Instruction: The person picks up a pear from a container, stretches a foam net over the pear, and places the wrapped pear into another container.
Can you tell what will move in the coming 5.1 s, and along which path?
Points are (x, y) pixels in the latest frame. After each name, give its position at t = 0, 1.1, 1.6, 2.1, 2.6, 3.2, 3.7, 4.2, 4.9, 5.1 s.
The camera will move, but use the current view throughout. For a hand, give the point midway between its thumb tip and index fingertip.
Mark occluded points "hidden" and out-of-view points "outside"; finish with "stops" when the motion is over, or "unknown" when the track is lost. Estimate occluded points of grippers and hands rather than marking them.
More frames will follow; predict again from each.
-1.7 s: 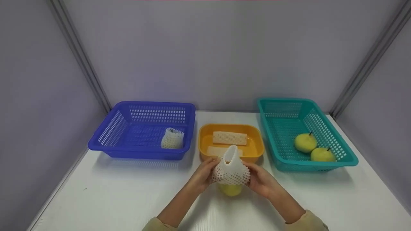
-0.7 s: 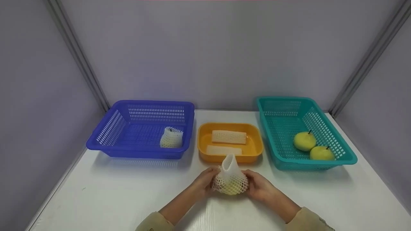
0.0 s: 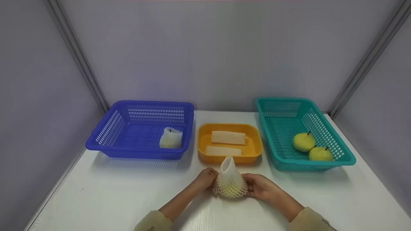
left hand: (217, 176) (226, 178) (226, 179) (227, 182) (230, 184) (229, 185) (225, 180) (228, 178) (226, 184) (226, 184)

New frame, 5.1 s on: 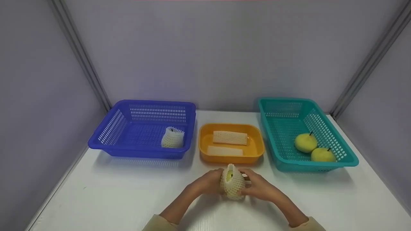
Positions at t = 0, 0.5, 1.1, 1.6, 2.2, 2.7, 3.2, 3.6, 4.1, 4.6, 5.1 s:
yellow pear: (232, 184) (233, 185) (233, 184) (236, 166) (235, 148) (236, 149) (235, 146) (230, 146) (231, 145) (231, 146) (233, 151)
white foam net sleeve: (233, 184) (233, 185) (233, 184) (237, 168) (236, 151) (236, 151) (235, 149) (230, 148) (230, 147) (231, 148) (233, 153)
left hand: (228, 184) (224, 184) (225, 184) (228, 170) (227, 150) (226, 151) (222, 148) (225, 145) (225, 142) (225, 145) (226, 151)
right hand: (236, 181) (236, 183) (236, 184) (242, 167) (245, 150) (246, 150) (247, 149) (246, 151) (251, 150) (247, 152) (245, 154)

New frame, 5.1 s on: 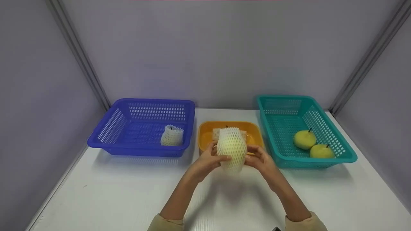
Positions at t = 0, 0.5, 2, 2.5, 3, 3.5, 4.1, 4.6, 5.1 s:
yellow pear: (232, 148) (234, 153) (239, 157) (237, 151) (242, 152) (243, 155) (238, 156) (236, 150) (241, 156)
white foam net sleeve: (232, 150) (234, 155) (239, 155) (237, 152) (242, 153) (243, 156) (238, 156) (236, 150) (241, 155)
left hand: (226, 149) (230, 152) (234, 157) (235, 152) (232, 154) (233, 155) (233, 151) (230, 147) (233, 149)
right hand: (244, 152) (243, 153) (242, 158) (245, 149) (254, 145) (253, 147) (247, 145) (233, 136) (192, 140)

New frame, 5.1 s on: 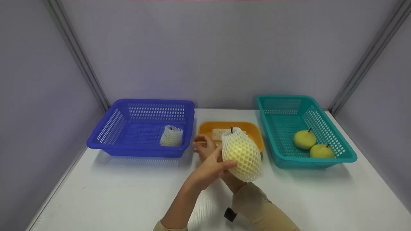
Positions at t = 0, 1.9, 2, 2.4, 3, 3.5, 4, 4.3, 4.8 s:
yellow pear: (241, 156) (194, 125) (188, 121) (167, 112) (152, 112) (152, 129) (151, 133) stops
white foam net sleeve: (241, 155) (194, 124) (188, 120) (166, 112) (151, 110) (152, 128) (151, 131) stops
left hand: (233, 150) (191, 122) (185, 118) (164, 109) (150, 111) (147, 127) (145, 130) (147, 132) (149, 129)

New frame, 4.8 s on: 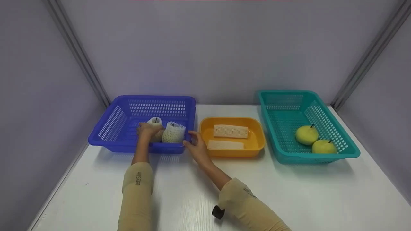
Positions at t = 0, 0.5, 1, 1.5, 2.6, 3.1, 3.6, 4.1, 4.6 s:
left hand: (150, 125) (152, 123) (156, 123) (154, 124) (155, 129) (156, 128) (155, 120) (181, 112) (231, 126)
right hand: (185, 137) (186, 136) (188, 138) (186, 138) (186, 138) (185, 138) (191, 134) (224, 126) (262, 121)

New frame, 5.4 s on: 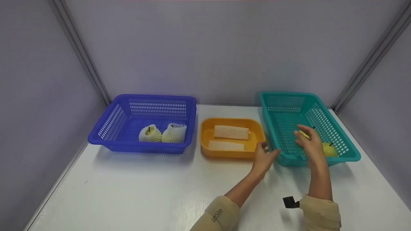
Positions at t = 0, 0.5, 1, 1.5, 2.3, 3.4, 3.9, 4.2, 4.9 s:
yellow pear: (326, 151) (326, 151) (326, 151) (326, 151) (324, 151) (320, 150) (321, 150) (320, 147) (319, 139)
left hand: (273, 146) (284, 152) (280, 147) (280, 148) (280, 148) (281, 148) (280, 148) (281, 148) (278, 145)
right hand: (297, 127) (296, 128) (300, 129) (318, 128) (324, 147) (316, 146) (316, 146) (316, 142) (313, 132)

